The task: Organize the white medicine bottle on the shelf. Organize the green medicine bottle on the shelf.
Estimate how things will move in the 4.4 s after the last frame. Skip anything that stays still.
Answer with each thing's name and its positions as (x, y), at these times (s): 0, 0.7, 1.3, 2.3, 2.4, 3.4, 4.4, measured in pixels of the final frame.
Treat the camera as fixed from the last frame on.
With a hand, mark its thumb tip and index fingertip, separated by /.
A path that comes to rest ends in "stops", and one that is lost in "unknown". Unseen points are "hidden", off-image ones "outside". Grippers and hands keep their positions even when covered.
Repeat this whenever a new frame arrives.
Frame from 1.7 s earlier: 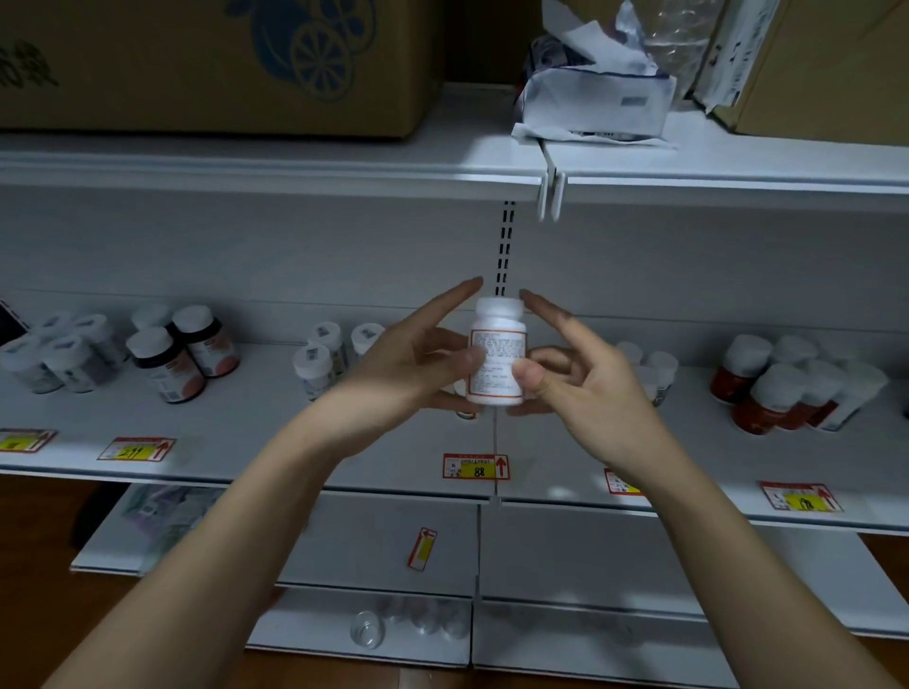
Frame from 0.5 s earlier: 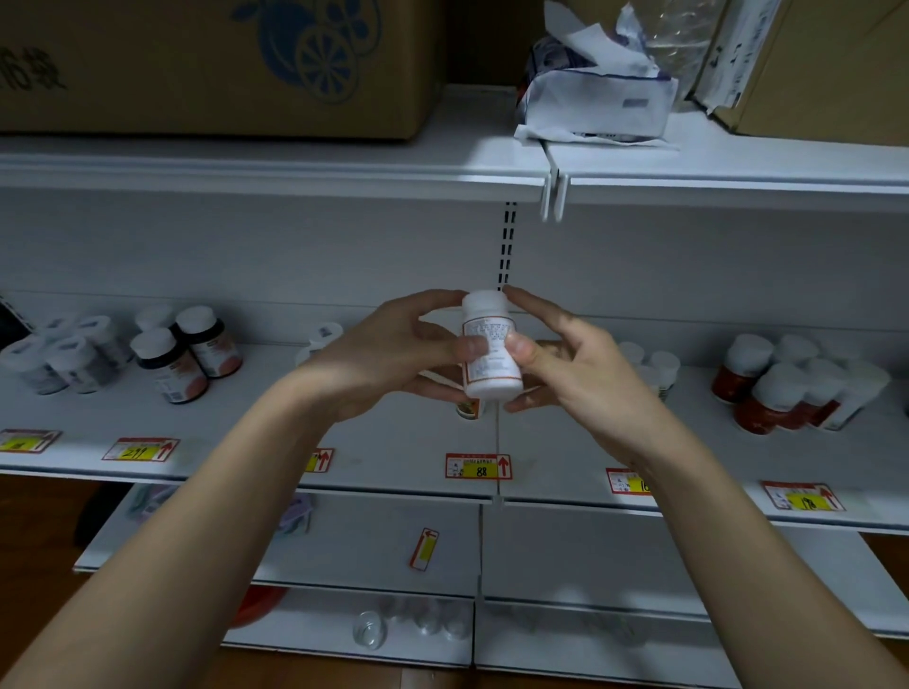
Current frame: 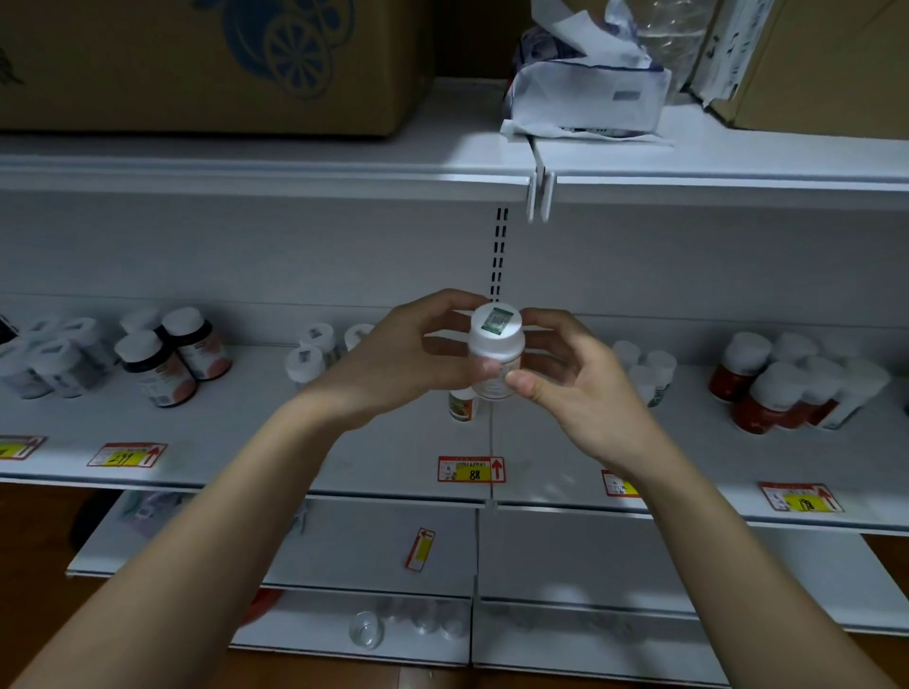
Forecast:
white medicine bottle with orange-trimmed label: (496, 348) (502, 389) (495, 391) (497, 391) (501, 394) (505, 379) (505, 379)
green-label medicine bottle with white cap: hidden (599, 388) (599, 388) (599, 388) (599, 388) (609, 388) (668, 383)
left hand: (499, 365)/(498, 312) (513, 393)/(507, 365) (502, 383)/(500, 355) (501, 400)/(500, 380) (509, 402)/(508, 385) (616, 398)/(596, 370) (664, 363)/(651, 339)
right hand: (506, 374)/(511, 322) (534, 438)/(527, 410) (539, 445)/(527, 435) (540, 416)/(544, 423) (545, 414)/(559, 431) (673, 442)/(665, 437) (683, 403)/(670, 380)

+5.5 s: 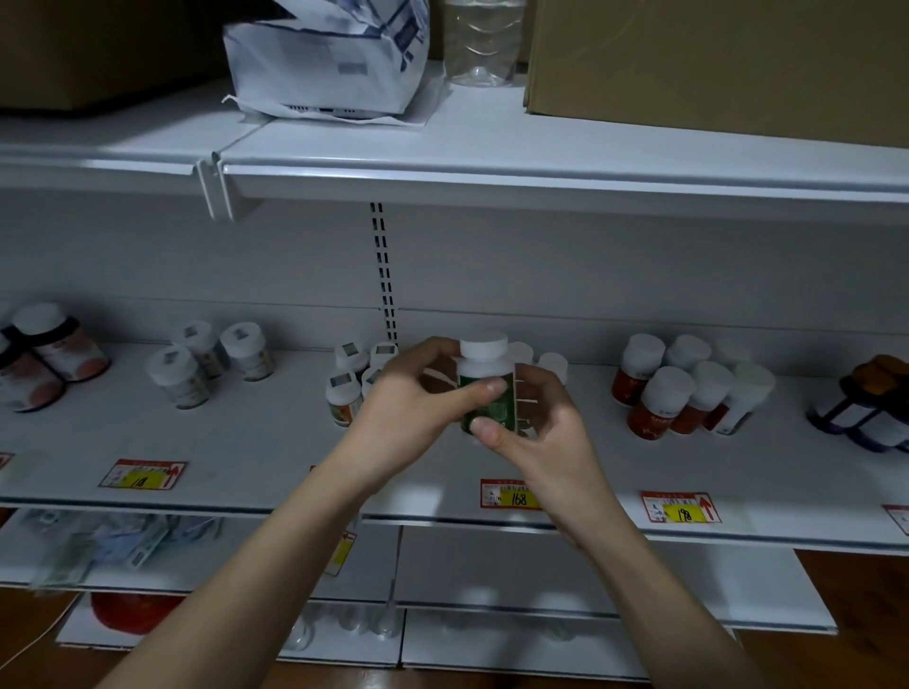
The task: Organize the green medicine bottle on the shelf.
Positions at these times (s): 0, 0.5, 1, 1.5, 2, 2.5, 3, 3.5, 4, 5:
green-label medicine bottle with white cap: (486, 384) (488, 374) (492, 378) (496, 392) (508, 397) (531, 386) (535, 355) (529, 375) (527, 385) (513, 385)
left hand: (500, 383)/(484, 357) (480, 360)/(474, 339) (468, 369)/(465, 350) (494, 383)/(497, 355) (509, 382)/(501, 359) (516, 430)/(524, 348) (516, 398)/(522, 315) (511, 325)/(509, 378) (513, 332)/(514, 370) (517, 404)/(509, 352)
right hand: (475, 419)/(497, 373) (498, 406)/(501, 369) (519, 403)/(502, 379) (507, 417)/(520, 382) (523, 414)/(520, 382) (528, 426)/(547, 360) (539, 402)/(557, 330) (553, 322)/(518, 379) (545, 332)/(514, 372) (531, 412)/(535, 361)

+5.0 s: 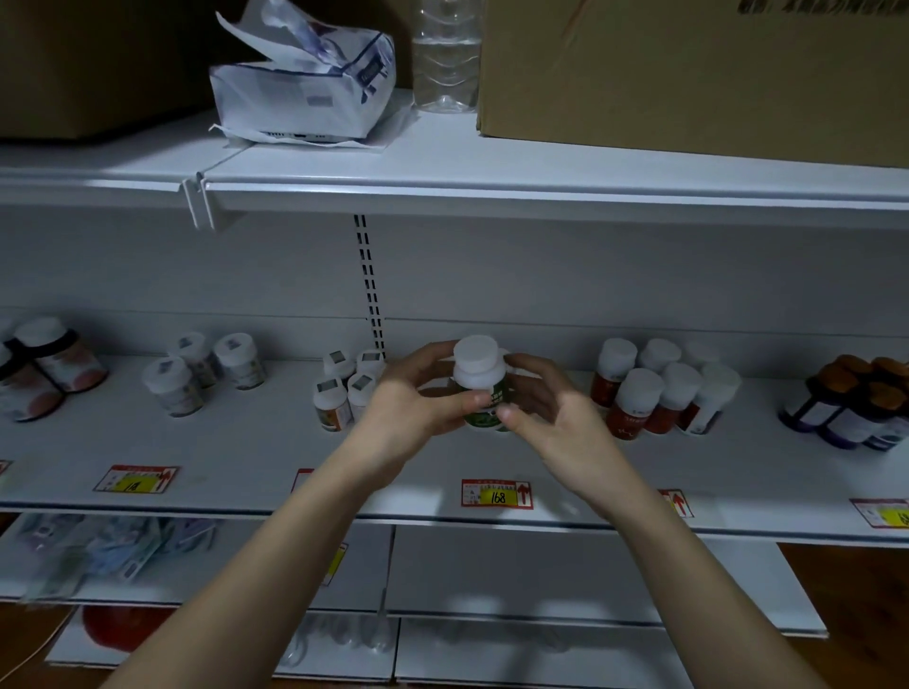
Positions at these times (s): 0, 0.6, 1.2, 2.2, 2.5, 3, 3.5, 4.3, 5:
green-label medicine bottle with white cap: (480, 381) (465, 411) (471, 402) (470, 417) stops
green-label medicine bottle with white cap: hidden (464, 366) (464, 366) (450, 339) (458, 346) (474, 419) (473, 419) (472, 409) (473, 420)
left hand: (485, 399)/(477, 351) (470, 425)/(464, 390) (474, 394)/(452, 375) (446, 319)/(438, 312) (448, 305)/(453, 307) (466, 371)/(479, 371) (484, 399)/(466, 384) (469, 395)/(461, 377) (475, 411)/(472, 388)
right hand: (499, 407)/(502, 360) (515, 454)/(537, 419) (522, 453)/(538, 421) (522, 452)/(537, 421) (516, 396)/(505, 383) (495, 426)/(492, 393) (478, 451)/(489, 401) (469, 447)/(490, 394) (465, 457)/(493, 401)

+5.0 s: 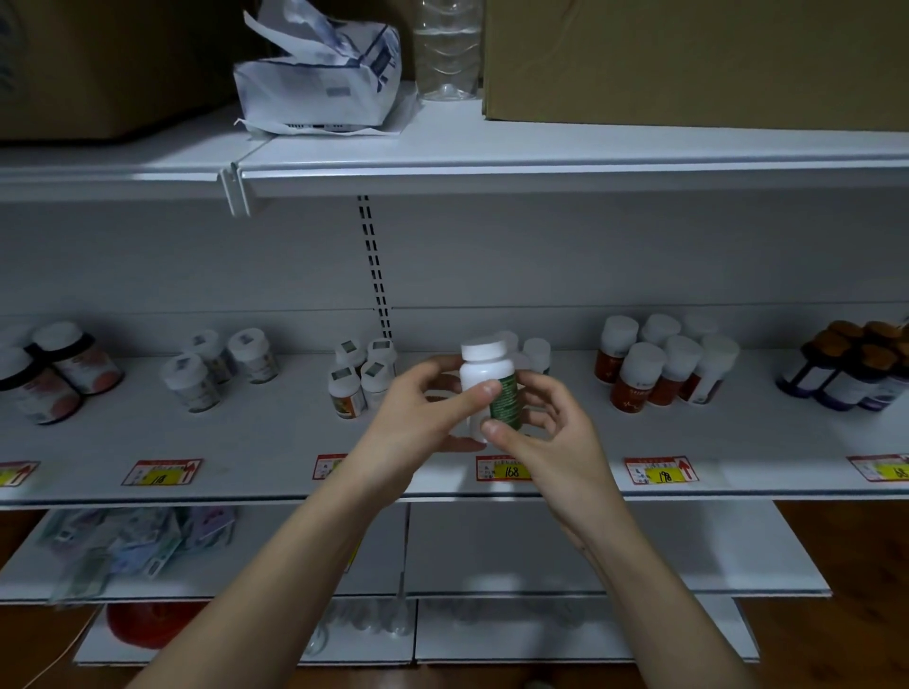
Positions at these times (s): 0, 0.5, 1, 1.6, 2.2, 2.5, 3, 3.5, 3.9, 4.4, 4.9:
green-label medicine bottle with white cap: (490, 391) (501, 371) (511, 369) (499, 358) (507, 338) (502, 329) (497, 344) (493, 346) (483, 341) (486, 344) (446, 320)
left hand: (492, 381)/(486, 363) (491, 360)/(489, 351) (496, 355)/(498, 346) (496, 368)/(486, 333) (498, 383)/(493, 310) (488, 354)/(490, 299) (478, 298)/(483, 342) (475, 298)/(486, 340) (473, 336)/(468, 284) (488, 345)/(481, 307) (449, 321)/(436, 298)
right hand: (484, 426)/(507, 373) (515, 396)/(513, 367) (532, 372)/(521, 356) (515, 380)/(513, 340) (517, 373)/(526, 316) (519, 352)/(524, 302) (516, 292)/(495, 359) (506, 288)/(489, 353) (499, 338)/(494, 317) (498, 363)/(497, 316) (544, 408)/(542, 403)

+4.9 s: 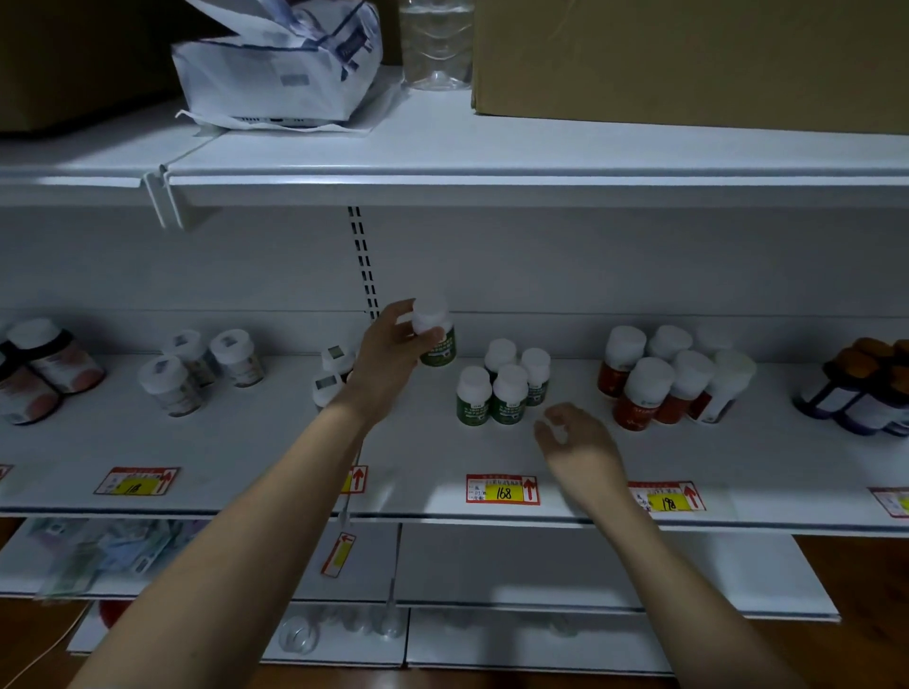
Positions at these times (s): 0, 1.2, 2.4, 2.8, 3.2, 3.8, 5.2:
green-label medicine bottle with white cap: (435, 332) (467, 360) stops
green-label medicine bottle with white cap: (500, 355) (500, 355) (498, 303) (509, 387) (510, 412) (507, 397) (488, 381)
left hand: (439, 333)/(427, 306) (461, 351)/(463, 345) (492, 291)/(476, 280) (495, 363)/(494, 346) (495, 382)/(490, 373) (498, 398)/(493, 370) (478, 371)/(483, 360)
right hand: (540, 426)/(539, 420) (525, 439)/(542, 408) (544, 430)/(538, 421) (541, 403)/(523, 390) (531, 436)/(523, 402) (516, 419)/(520, 387) (511, 395)/(515, 356)

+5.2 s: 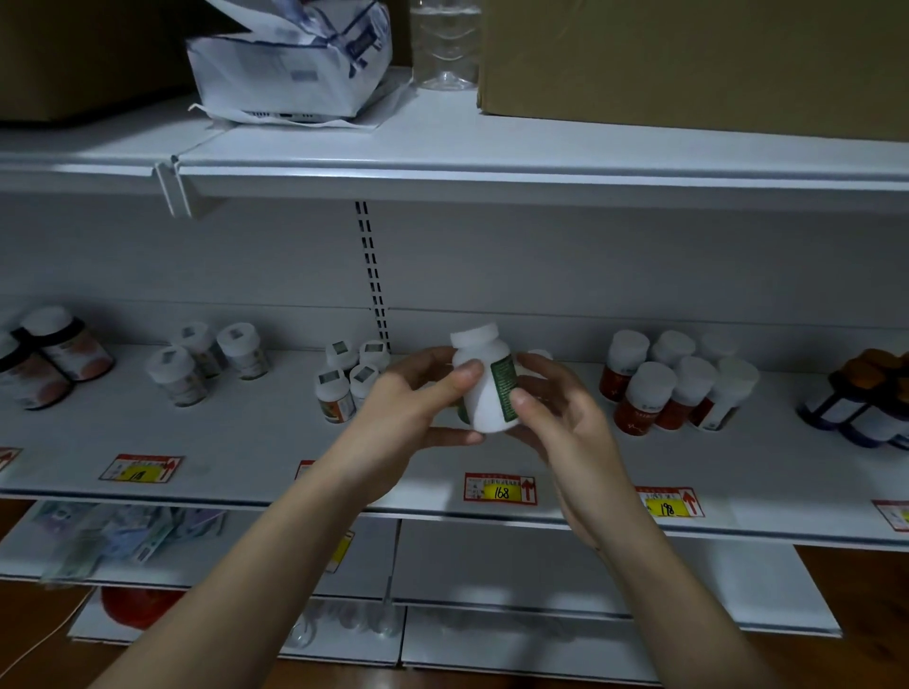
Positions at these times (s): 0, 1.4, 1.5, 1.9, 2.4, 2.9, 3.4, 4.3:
green-label medicine bottle with white cap: (486, 378) (481, 402) (479, 402) (488, 371) (493, 368) (499, 344) (505, 342) (500, 335)
left hand: (476, 368)/(482, 358) (476, 378)/(488, 384) (476, 384)/(485, 381) (489, 423)/(480, 343) (482, 422)/(496, 327) (489, 345)/(486, 272) (495, 288)/(499, 356) (493, 355)/(487, 260)
right hand: (509, 393)/(515, 355) (500, 417)/(492, 389) (496, 416)/(491, 384) (496, 415)/(506, 349) (500, 409)/(515, 340) (520, 359)/(543, 274) (532, 282)/(502, 346) (512, 361)/(519, 303)

